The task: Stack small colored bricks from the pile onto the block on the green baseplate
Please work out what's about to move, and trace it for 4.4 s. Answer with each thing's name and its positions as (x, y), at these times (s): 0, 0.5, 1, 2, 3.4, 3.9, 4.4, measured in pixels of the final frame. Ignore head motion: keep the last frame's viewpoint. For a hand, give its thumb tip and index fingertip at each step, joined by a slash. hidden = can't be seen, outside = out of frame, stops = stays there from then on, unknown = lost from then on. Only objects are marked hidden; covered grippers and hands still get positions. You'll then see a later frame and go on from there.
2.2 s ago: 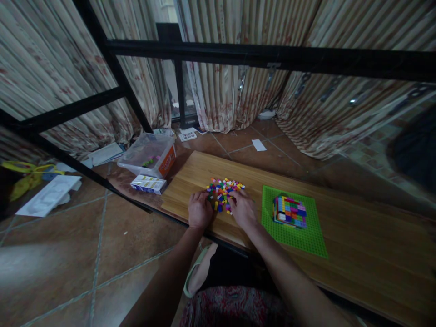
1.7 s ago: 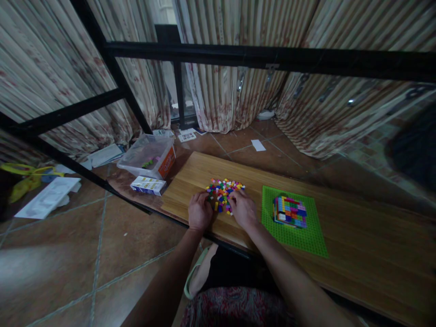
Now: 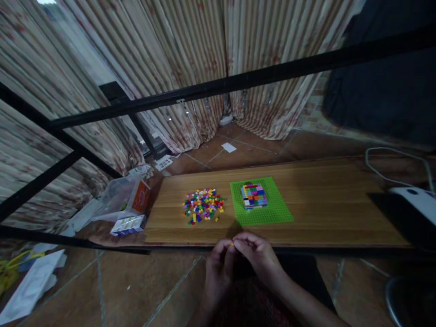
small yellow brick: (232, 243) (238, 241) (195, 224) (192, 220) hidden hidden hidden
left hand: (235, 248)/(239, 251) (240, 245)/(242, 247) (197, 227)/(197, 229) (193, 225)/(193, 227) (196, 228)/(197, 223) (184, 217)/(185, 213) (184, 216)/(185, 213)
right hand: (235, 241)/(234, 245) (258, 224)/(254, 224) (255, 194)/(255, 193) (251, 193)/(259, 188) (202, 216)/(200, 218) (201, 214)/(197, 217) (220, 218)/(220, 217)

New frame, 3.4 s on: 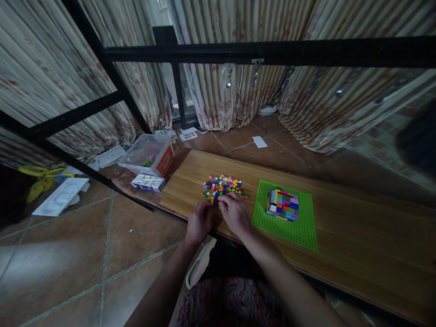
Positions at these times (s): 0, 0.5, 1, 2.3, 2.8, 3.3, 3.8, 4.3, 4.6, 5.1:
small red brick: hidden hidden (242, 209) (285, 198) hidden hidden hidden hidden hidden hidden
left hand: (211, 210)/(213, 206) (201, 195)/(203, 192) stops
right hand: (222, 203)/(218, 203) (219, 199)/(215, 200) (244, 213)/(243, 212) (288, 202)/(282, 201) (297, 201)/(299, 196) (289, 200)/(296, 195) (312, 206)/(311, 200) (231, 211)/(228, 208) (228, 209)/(225, 208) (236, 204)/(235, 203)

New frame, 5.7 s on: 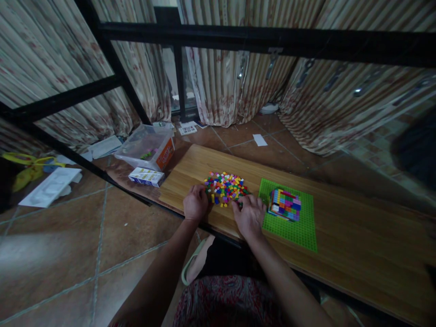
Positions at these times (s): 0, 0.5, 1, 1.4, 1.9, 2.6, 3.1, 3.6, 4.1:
small dark green brick: (239, 204) (238, 201) (302, 208) (293, 202) (292, 201) (293, 201) (292, 203) hidden hidden
right hand: (234, 202)/(238, 202) (241, 204)/(238, 204) (303, 211)/(300, 209) (294, 206)/(293, 203) (293, 205)/(293, 203) (293, 205)/(295, 203) (291, 202)/(296, 203) (277, 216)/(275, 214) (248, 207)/(243, 204)

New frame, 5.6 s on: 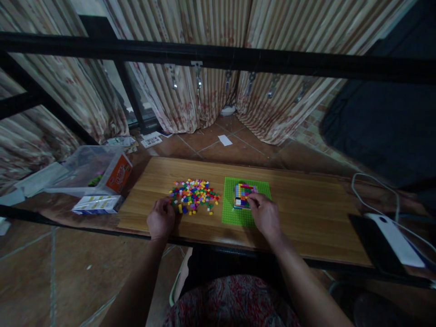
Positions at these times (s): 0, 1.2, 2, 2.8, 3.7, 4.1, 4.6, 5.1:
small yellow-orange brick: (211, 213) (211, 213) (211, 213) (212, 217) (250, 199) stops
right hand: (251, 198)/(247, 198) (247, 194)/(253, 191) (243, 211)/(241, 208) (214, 218)/(213, 220) (251, 199)/(249, 197) (255, 198)/(254, 196) (252, 195)/(256, 194) (251, 195)/(255, 194)

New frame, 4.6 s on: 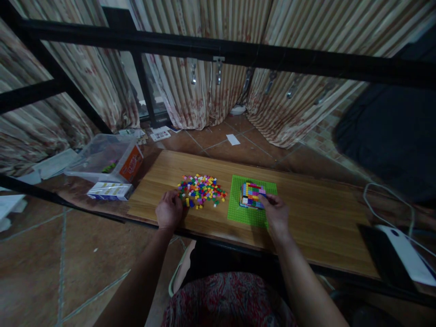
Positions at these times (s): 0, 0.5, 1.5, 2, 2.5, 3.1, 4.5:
small pale yellow brick: hidden hidden hidden (222, 202) (260, 209) (255, 199) (255, 196)
right hand: (259, 195)/(263, 194) (259, 194)/(262, 194) (226, 203)/(223, 200) (224, 203)/(221, 205) (260, 211)/(259, 210) (256, 200)/(253, 199) (254, 195)/(257, 197)

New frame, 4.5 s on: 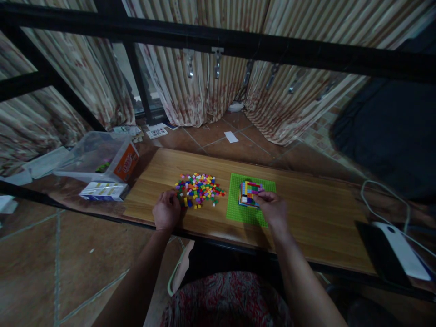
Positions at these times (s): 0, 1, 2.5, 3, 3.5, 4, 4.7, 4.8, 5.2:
right hand: (254, 194)/(256, 196) (213, 214)/(210, 212) (259, 200)/(257, 198) (256, 198)/(254, 196) (259, 197)/(256, 196) (257, 195)/(258, 194) (262, 198)/(263, 196) (253, 202)/(252, 200) (204, 216)/(199, 211)

